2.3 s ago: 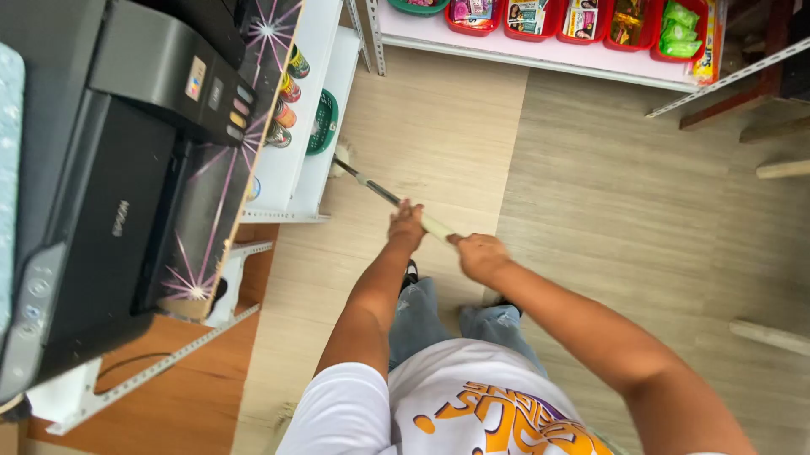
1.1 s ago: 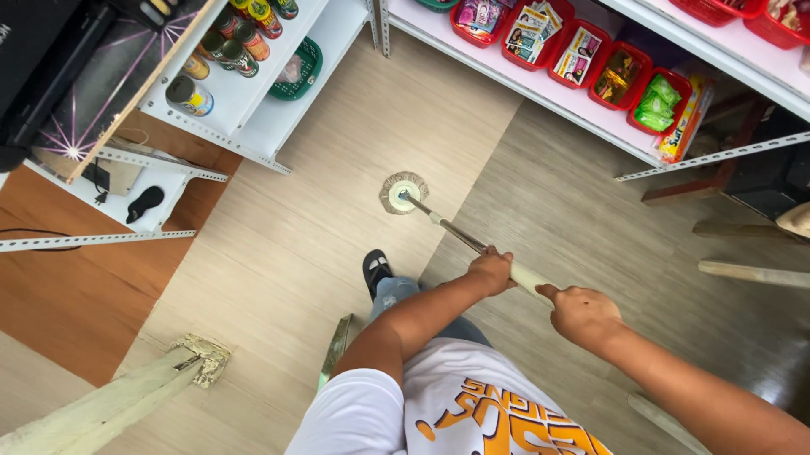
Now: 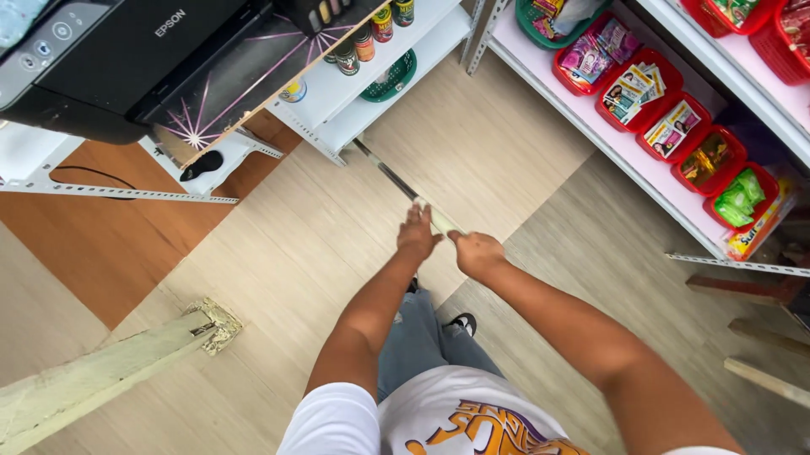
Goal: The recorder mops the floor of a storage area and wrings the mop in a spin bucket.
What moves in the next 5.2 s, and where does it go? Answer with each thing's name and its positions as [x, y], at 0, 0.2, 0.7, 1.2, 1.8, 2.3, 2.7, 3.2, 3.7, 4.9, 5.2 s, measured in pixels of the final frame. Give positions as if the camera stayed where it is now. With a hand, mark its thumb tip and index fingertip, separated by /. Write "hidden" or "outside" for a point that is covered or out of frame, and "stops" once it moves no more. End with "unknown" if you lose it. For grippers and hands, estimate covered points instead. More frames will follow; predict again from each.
spin mop with round white head: [399, 183] [392, 190] [435, 217] [484, 219] [476, 196] [488, 218] [504, 236] [473, 213] [612, 262] [596, 146] [604, 210]
left hand: [443, 238]/[426, 203] [429, 246]/[418, 208] [475, 264]/[470, 234] [539, 276]/[531, 253] [508, 251]/[509, 232] [530, 273]/[524, 257] [544, 291]/[544, 277] [501, 269]/[500, 237] [638, 318]/[643, 302] [553, 205]/[573, 200] [546, 252]/[564, 253]
right hand: [467, 248]/[451, 235] [462, 262]/[447, 245] [505, 290]/[488, 269] [569, 301]/[562, 278] [550, 275]/[538, 259] [567, 297]/[553, 279] [588, 325]/[573, 297] [543, 291]/[533, 277] [700, 359]/[700, 331] [588, 237]/[595, 221] [549, 253]/[572, 260]

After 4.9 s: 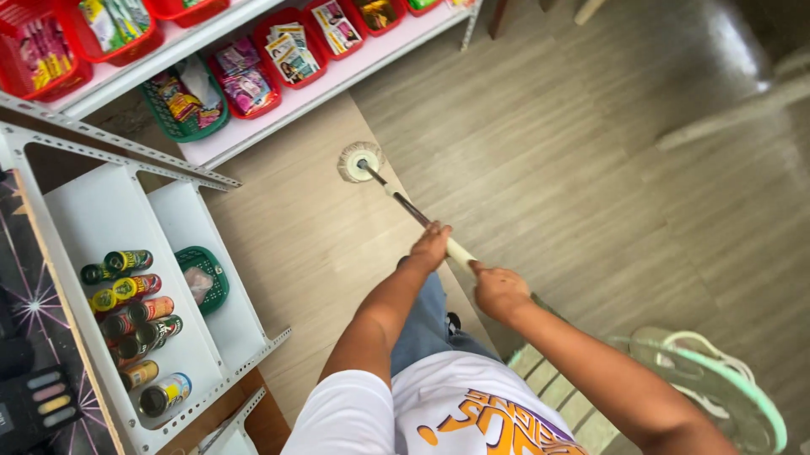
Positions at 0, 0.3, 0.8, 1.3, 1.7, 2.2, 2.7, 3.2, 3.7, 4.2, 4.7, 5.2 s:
spin mop with round white head: [411, 211] [469, 232] [402, 284] [475, 300] [568, 255] [535, 264] [520, 194] [482, 186] [465, 207] [497, 232] [554, 229] [648, 174]
left hand: [446, 252]/[449, 231] [484, 280]/[492, 263] [436, 337]/[437, 317] [495, 344]/[500, 342] [546, 324]/[570, 303] [512, 346]/[527, 335] [491, 255]/[503, 247] [472, 250]/[477, 242] [450, 272]/[456, 268] [478, 312]/[493, 296] [510, 284]/[527, 283] [599, 225]/[613, 225]
right hand: [484, 282]/[473, 260] [481, 333]/[497, 308] [461, 406]/[457, 363] [526, 439]/[533, 403] [572, 340]/[574, 326] [528, 379]/[542, 345] [501, 272]/[508, 253] [472, 258]/[474, 250] [445, 287]/[453, 271] [479, 318]/[495, 302] [516, 289]/[530, 285] [620, 232]/[629, 226]

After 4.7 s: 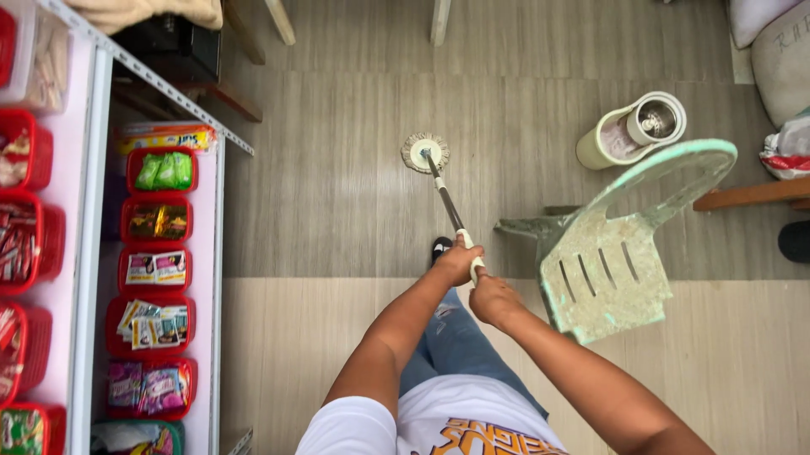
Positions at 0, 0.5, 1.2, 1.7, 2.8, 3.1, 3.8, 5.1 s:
spin mop with round white head: [451, 210] [457, 101] [439, 69] [419, 101] [472, 282] [539, 285] [578, 247] outside
worn green plastic chair: [610, 246] [610, 246] [610, 246] [610, 246] [610, 246] [606, 247] [610, 239] outside
left hand: [473, 270]/[482, 255] [474, 162]/[482, 150] [449, 136]/[455, 123] [411, 170]/[425, 159] [459, 334]/[492, 324] [568, 240]/[581, 208] [582, 207]/[579, 191] [348, 17]/[346, 30]
right hand: [475, 288]/[481, 268] [487, 163]/[488, 148] [443, 113]/[451, 112] [408, 156]/[413, 152] [477, 354]/[499, 344] [617, 307]/[627, 315] [622, 255]/[620, 264] outside

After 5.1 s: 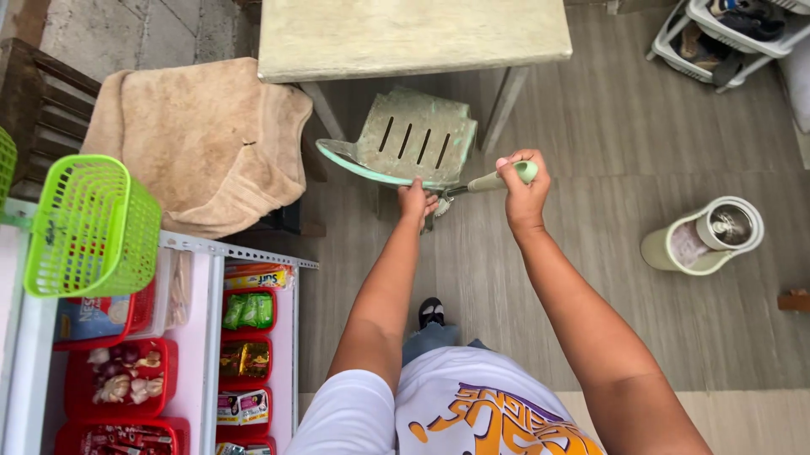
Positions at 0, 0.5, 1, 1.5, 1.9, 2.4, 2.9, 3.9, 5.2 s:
spin mop with round white head: [468, 187] [475, 137] [488, 135] [488, 180] [517, 269] [571, 377] [556, 316] [575, 263] [640, 312]
worn green plastic chair: [405, 145] [404, 108] [379, 111] [385, 93] stops
left hand: [417, 179]/[411, 184] [406, 125]/[408, 125] [390, 90]/[384, 95] [498, 234]/[504, 206] [524, 334]/[534, 319] [583, 454]/[588, 432] [558, 369]/[562, 357] [565, 330]/[576, 316] [658, 379]/[655, 368]
right hand: [500, 163]/[510, 163] [513, 134]/[526, 132] [522, 156]/[536, 153] [499, 237]/[515, 217] [540, 351]/[548, 337] outside [591, 419]/[592, 404] [589, 339]/[599, 326] [728, 415]/[726, 397]

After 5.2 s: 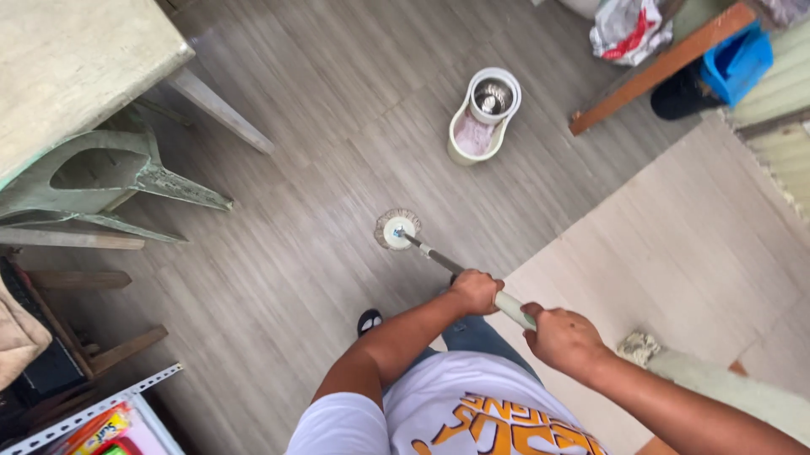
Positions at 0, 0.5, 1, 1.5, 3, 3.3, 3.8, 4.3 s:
spin mop with round white head: [447, 263] [428, 185] [450, 210] [449, 237] [423, 340] [394, 324] [438, 387] [507, 426]
left hand: [497, 301]/[494, 289] [464, 217]/[460, 196] [488, 242]/[483, 227] [500, 268]/[490, 250] [486, 363]/[475, 348] [449, 338]/[439, 323] [492, 387]/[481, 376] [556, 439]/[544, 416]
right hand: [529, 335]/[527, 311] [512, 236]/[499, 225] [542, 261]/[529, 247] [558, 295]/[536, 271] [509, 401]/[496, 385] [472, 375]/[463, 363] [522, 432]/[513, 422] outside

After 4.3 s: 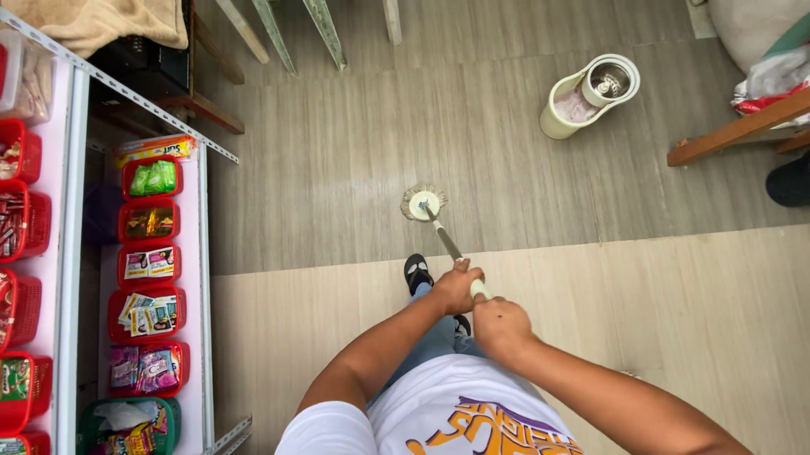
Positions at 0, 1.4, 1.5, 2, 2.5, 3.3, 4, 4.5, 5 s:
spin mop with round white head: [449, 244] [426, 240] [426, 229] [411, 206] [408, 181] [415, 223] [387, 214] [347, 173] [367, 127]
left hand: [481, 295]/[482, 276] [460, 308]/[461, 297] [459, 295]/[459, 285] [450, 267]/[451, 257] [442, 243]/[443, 233] [472, 259]/[467, 253] [445, 251]/[442, 243] [409, 218]/[408, 206] [406, 186]/[409, 174]
right hand: [486, 316]/[485, 305] [470, 327]/[466, 304] [463, 309]/[461, 288] [456, 281]/[452, 261] [447, 252]/[444, 240] [489, 270]/[476, 259] [459, 261]/[446, 249] [409, 225]/[402, 215] [397, 192]/[398, 181]

